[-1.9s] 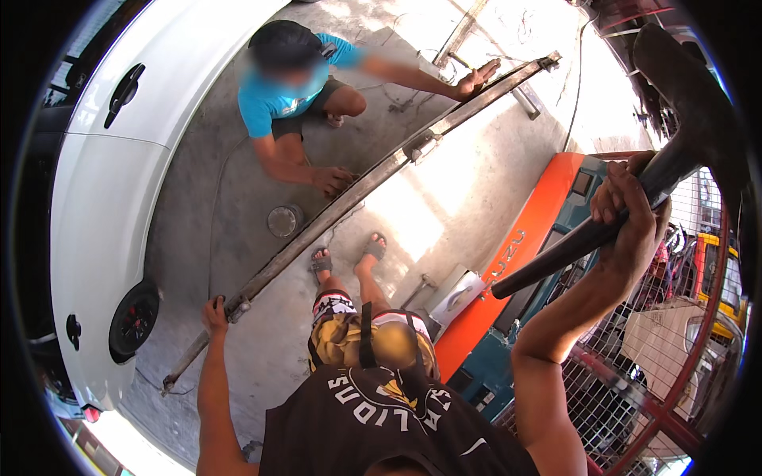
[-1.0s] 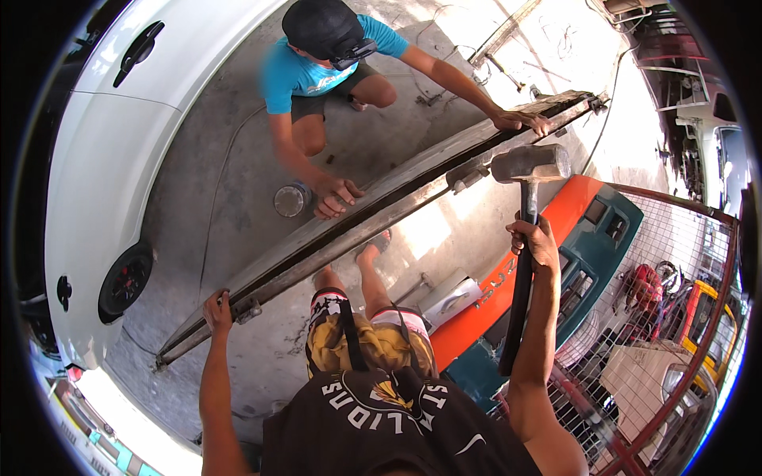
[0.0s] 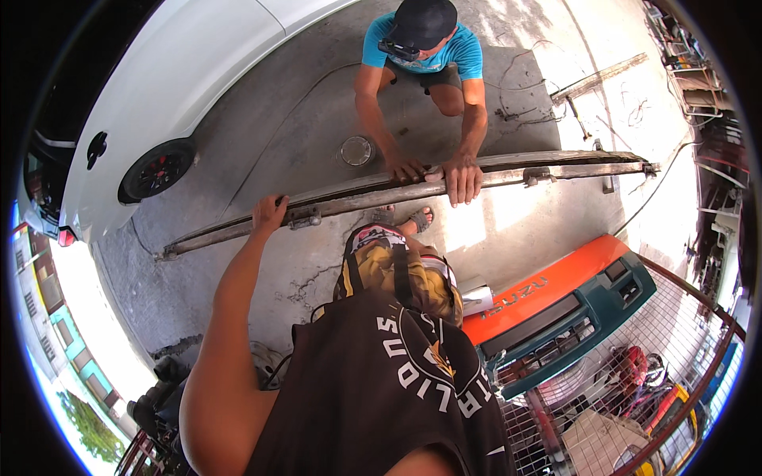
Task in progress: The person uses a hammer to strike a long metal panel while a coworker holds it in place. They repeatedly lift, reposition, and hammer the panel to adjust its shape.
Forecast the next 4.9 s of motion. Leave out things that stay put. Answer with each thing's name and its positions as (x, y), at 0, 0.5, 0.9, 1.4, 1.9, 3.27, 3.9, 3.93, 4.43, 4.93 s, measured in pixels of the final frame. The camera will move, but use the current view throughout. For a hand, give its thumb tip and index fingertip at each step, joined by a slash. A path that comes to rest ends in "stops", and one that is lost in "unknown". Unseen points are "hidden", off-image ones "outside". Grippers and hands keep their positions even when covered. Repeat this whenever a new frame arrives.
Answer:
black-handled sledgehammer: hidden hidden hidden hidden (388, 348) (379, 277) stops
long hinged metal panel: (399, 190) (353, 196) (344, 202) (336, 201) (354, 202) (372, 186) (329, 206) (325, 205) (283, 196) (262, 201)
left hand: (288, 197)/(283, 197) (295, 193)/(290, 193) (277, 205)/(271, 199) (274, 223)/(262, 201) (264, 219)/(252, 197) (251, 210)/(238, 188) (264, 217)/(256, 195) (264, 218)/(257, 196) (235, 236)/(235, 207) (227, 236)/(230, 218)
right hand: (437, 340)/(435, 344) (428, 338)/(426, 342) (429, 345)/(426, 348) (411, 358)/(408, 360) (376, 355)/(377, 359) (380, 326)/(383, 324) (295, 263)/(302, 253) (285, 252)/(291, 243) (266, 199)/(270, 197) (260, 198)/(265, 200)

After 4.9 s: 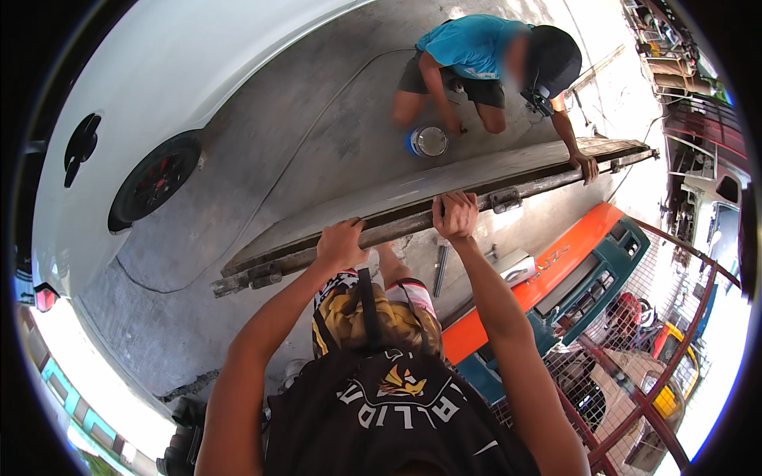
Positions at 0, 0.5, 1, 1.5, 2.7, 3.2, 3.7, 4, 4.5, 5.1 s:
long hinged metal panel: (435, 200) (432, 204) (414, 200) (412, 212) (417, 211) (438, 211) (455, 206) (464, 202) (497, 164) (640, 144)
left hand: (365, 249)/(361, 225) (365, 248)/(361, 225) (364, 254)/(360, 227) (359, 262)/(361, 229) (356, 263)/(358, 231) (360, 263)/(353, 233) (351, 259)/(350, 234) (345, 258)/(348, 232) (353, 253)/(341, 225) (643, 164)/(635, 153)
right hand: (437, 197)/(440, 199) (431, 200)/(451, 177) (464, 191)/(492, 172) (472, 167)/(471, 165) (430, 171)/(427, 159) (451, 200)/(445, 195) (450, 198)/(443, 193) (501, 153)/(500, 141) (617, 159)/(612, 153) (649, 157)/(648, 145)

